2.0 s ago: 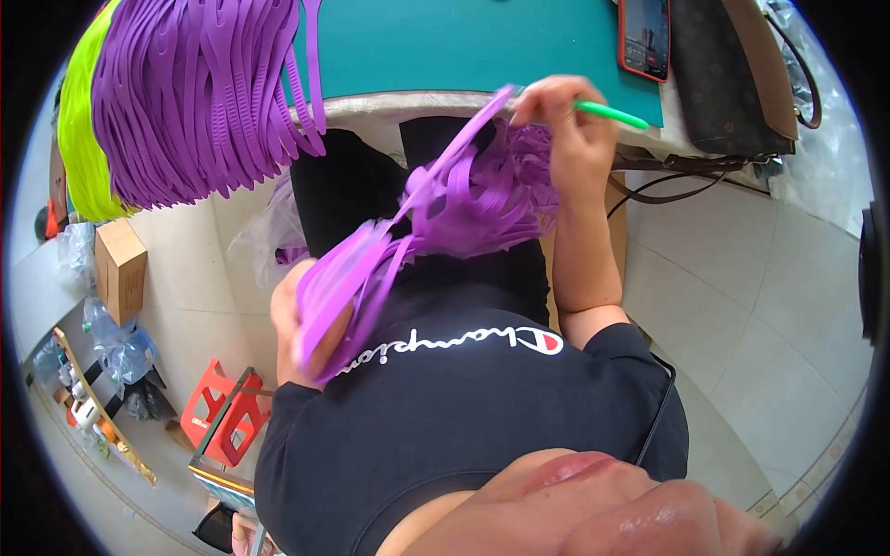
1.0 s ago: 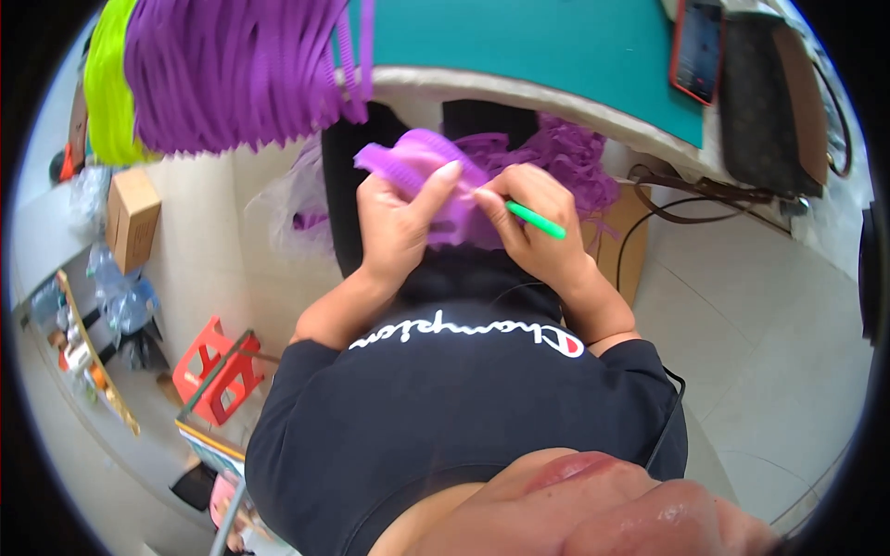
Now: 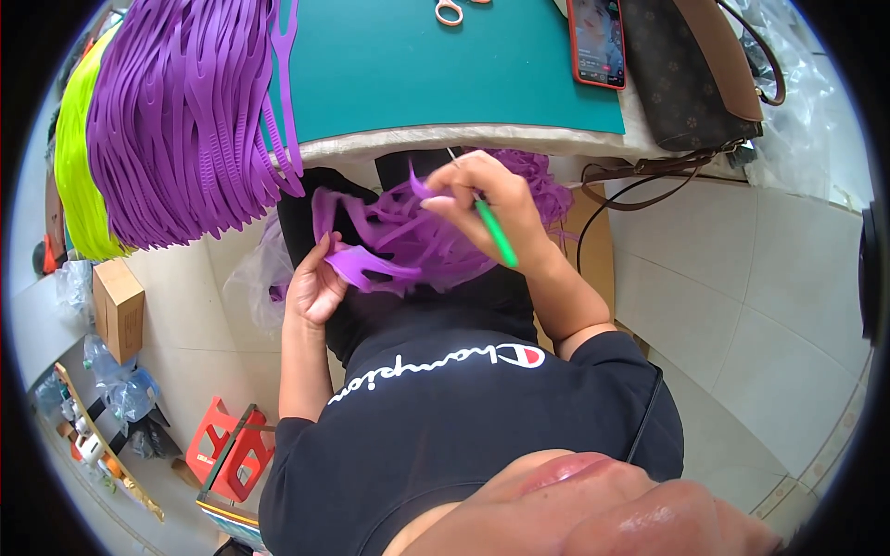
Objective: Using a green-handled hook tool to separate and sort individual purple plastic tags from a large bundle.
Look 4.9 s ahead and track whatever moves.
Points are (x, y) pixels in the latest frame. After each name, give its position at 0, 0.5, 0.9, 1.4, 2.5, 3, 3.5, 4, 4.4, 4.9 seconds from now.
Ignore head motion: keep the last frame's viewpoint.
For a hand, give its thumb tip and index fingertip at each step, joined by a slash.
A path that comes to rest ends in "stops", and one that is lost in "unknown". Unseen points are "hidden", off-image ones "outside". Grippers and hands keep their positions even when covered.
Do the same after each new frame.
green-handled hook tool: (489, 222) (470, 247) (487, 204) (520, 183) (472, 293) (470, 292) (505, 228) (476, 238) (603, 268) hidden
bundle of purple plastic straps: (403, 239) (396, 236) (393, 233) (412, 235) (399, 235) (398, 237) (407, 241) (395, 230) (434, 239) (442, 234)
left hand: (318, 237)/(332, 229) (387, 247)/(372, 202) (400, 238)/(381, 196) (408, 303)/(411, 221) (383, 218)/(379, 218) (383, 216)/(379, 217) (384, 219)/(374, 224) (381, 240)/(365, 228) (293, 240)/(288, 238) (260, 278)/(255, 278)
right hand: (439, 204)/(472, 204) (426, 249)/(425, 232) (450, 213)/(443, 207) (469, 162)/(473, 157) (420, 261)/(420, 251) (418, 258)/(416, 248) (435, 228)/(433, 225) (419, 252)/(451, 240) (588, 325)/(590, 313) (667, 190)/(658, 199)

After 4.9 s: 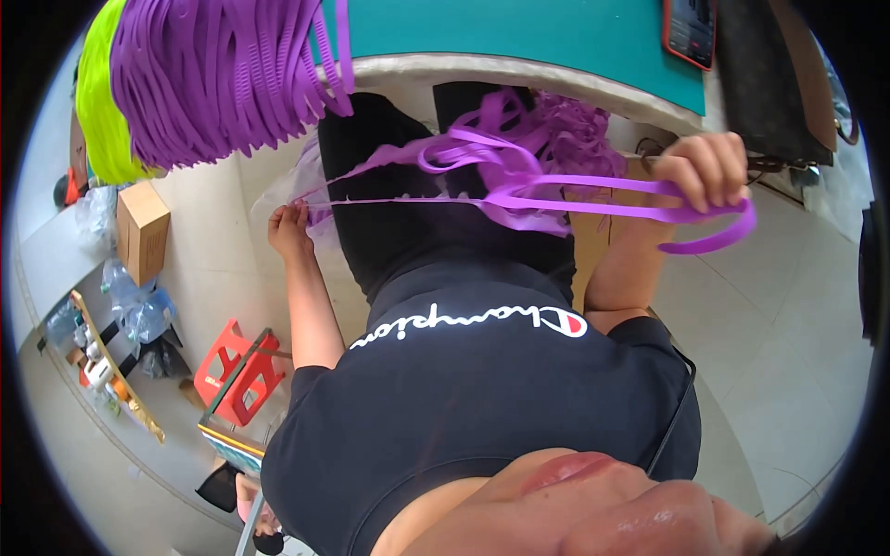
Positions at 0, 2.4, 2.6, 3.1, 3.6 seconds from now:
green-handled hook tool: hidden (678, 194) (672, 212) (506, 166) (513, 224)
bundle of purple plastic straps: (494, 178) (580, 151) (492, 135) (420, 164) (417, 144)
right hand: (745, 185)/(731, 192) (648, 202)/(638, 162) (643, 204)/(659, 199) (452, 165)/(497, 150) (450, 188)/(510, 179)

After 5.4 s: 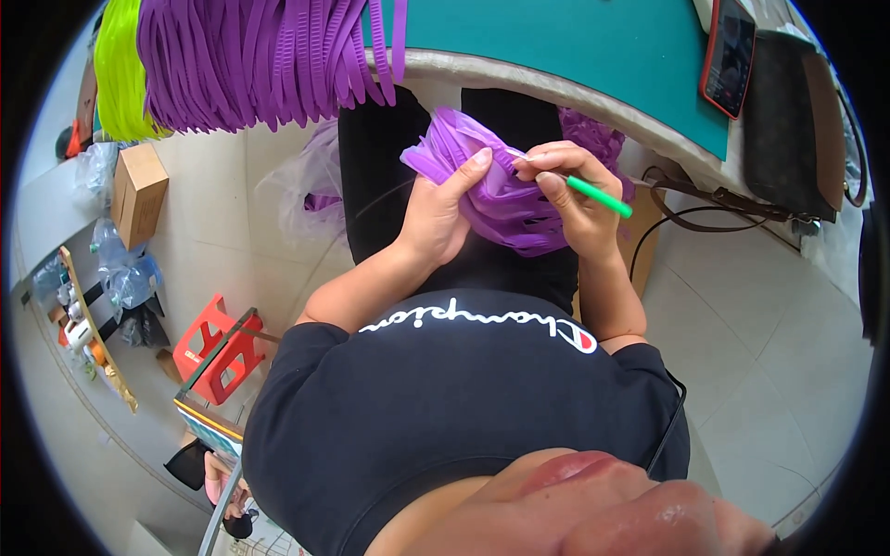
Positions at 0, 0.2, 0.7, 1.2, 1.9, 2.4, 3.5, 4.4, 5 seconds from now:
green-handled hook tool: (588, 190) (562, 182) (602, 170) (591, 174) (594, 188) (629, 204) (576, 218) (545, 206) (606, 197)
bundle of purple plastic straps: (494, 188) (494, 185) (509, 192) (517, 197) (492, 183) (507, 186) (476, 189) (471, 186) (510, 207)
left hand: (485, 152)/(490, 142) (493, 166)/(499, 148) (515, 190)/(518, 166) (521, 196)/(525, 184) (504, 176)/(500, 153) (517, 202)/(513, 177) (476, 165)/(472, 144) (472, 162)/(471, 161) (498, 172)/(487, 127)
right hand: (536, 176)/(539, 164) (532, 156)/(523, 140) (566, 144)/(549, 133) (543, 133)/(566, 150) (555, 181)/(549, 173) (599, 152)/(601, 146) (518, 199)/(519, 189) (515, 189)/(523, 188) (543, 185)/(583, 185)

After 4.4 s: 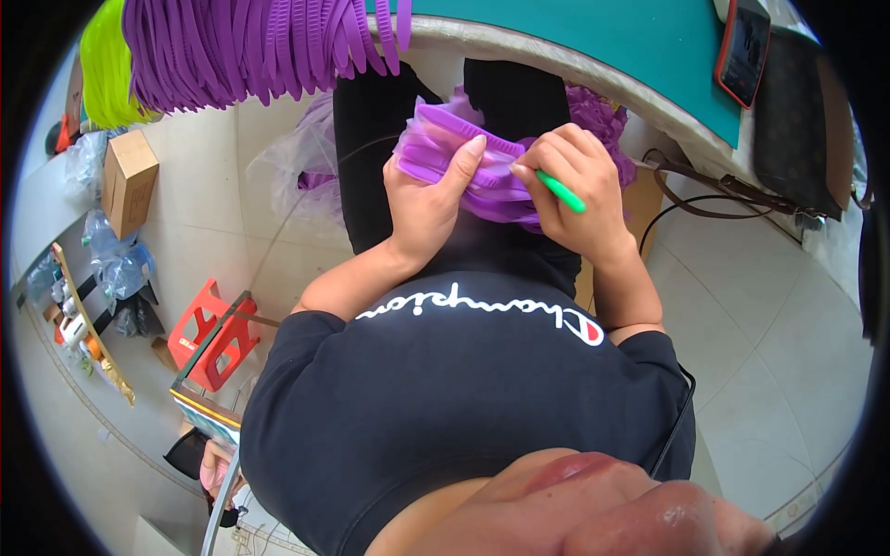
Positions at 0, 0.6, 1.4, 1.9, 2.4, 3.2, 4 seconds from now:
green-handled hook tool: (555, 188) (619, 181) hidden hidden hidden (686, 103) (617, 151)
bundle of purple plastic straps: (477, 164) (517, 187) (505, 161) (508, 157) (537, 161) (541, 175) (510, 163)
purple plastic strap: hidden (506, 140) (720, 205) hidden hidden hidden hidden
left hand: (479, 139)/(477, 138) (505, 151)/(494, 103) (439, 123)/(420, 101) (457, 127)/(445, 94) (490, 139)/(484, 105) (501, 141)/(506, 119) (512, 154)/(496, 116)
right hand: (524, 169)/(532, 168) (553, 166)/(595, 168) (796, 265)/(793, 265) unknown

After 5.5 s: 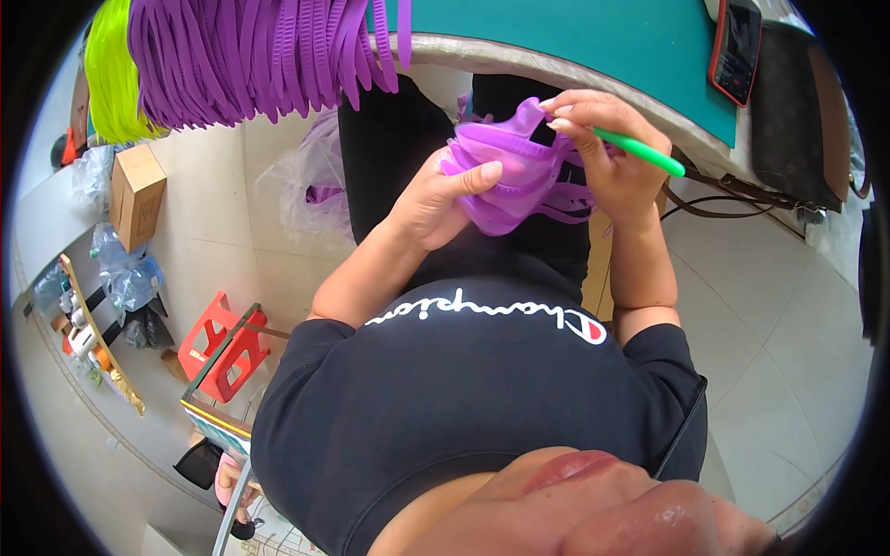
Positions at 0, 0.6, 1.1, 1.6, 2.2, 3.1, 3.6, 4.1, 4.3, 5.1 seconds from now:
green-handled hook tool: (627, 146) (600, 152) (597, 124) (728, 58) (578, 217) (583, 172) (606, 197) (583, 220) (581, 224) (588, 175)
bundle of purple plastic straps: (512, 172) (497, 165) (506, 175) (547, 210) (495, 165) (507, 170) (505, 174) (499, 171) (499, 172) (510, 167)
left hand: (503, 170)/(518, 145) (502, 155)/(504, 143) (508, 171)/(506, 155) (536, 238)/(556, 188) (489, 140)/(493, 135) (484, 131)/(490, 126) (491, 135)/(492, 133) (496, 137)/(490, 139) (499, 138)/(490, 140) (514, 168)/(500, 153)
right hand: (556, 123)/(564, 114) (537, 147)/(540, 137) (546, 121)/(547, 119) (693, 48)/(683, 42) (522, 183)/(526, 169) (538, 146)/(543, 138) (548, 165)/(542, 147) (533, 188)/(531, 173) (533, 191)/(531, 178) (525, 163)/(547, 157)

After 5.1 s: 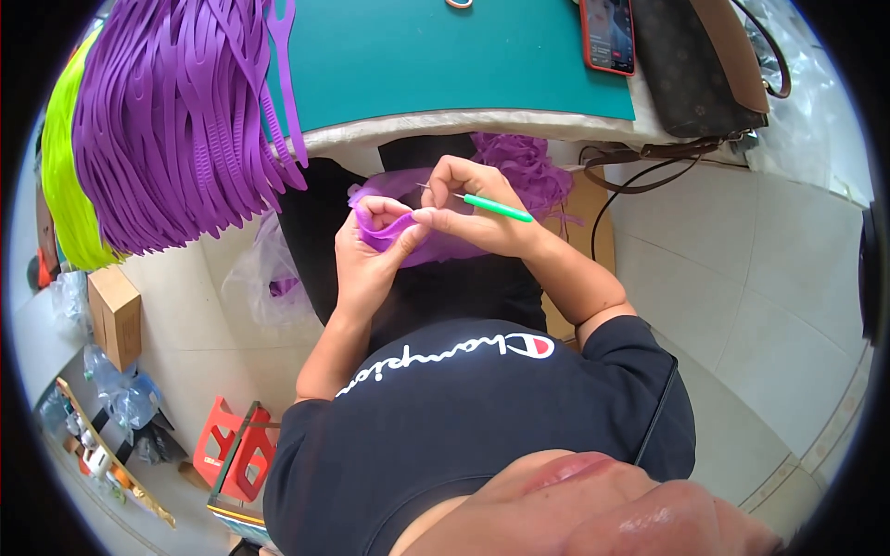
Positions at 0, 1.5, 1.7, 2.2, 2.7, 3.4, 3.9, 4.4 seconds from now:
green-handled hook tool: (487, 204) (480, 252) (476, 251) (496, 217) (544, 201) hidden hidden hidden
bundle of purple plastic straps: (414, 222) (397, 223) (396, 223) (400, 223) (432, 207) (424, 205) (456, 190) (464, 190)
purple plastic strap: hidden hidden hidden (402, 199) (445, 210) (720, 194) (511, 60) (243, 32)
left hand: (418, 222)/(403, 212) (389, 201)/(396, 201) (389, 203)/(396, 202) (388, 203)/(393, 200) (404, 210)/(398, 204) (319, 202)/(333, 196) (389, 201)/(395, 190) (398, 193)/(404, 182)
right hand: (426, 215)/(444, 202) (426, 256)/(437, 235) (418, 254)/(435, 233) (439, 200)/(459, 223) (484, 218)/(518, 203) (861, 237)/(856, 238) unknown

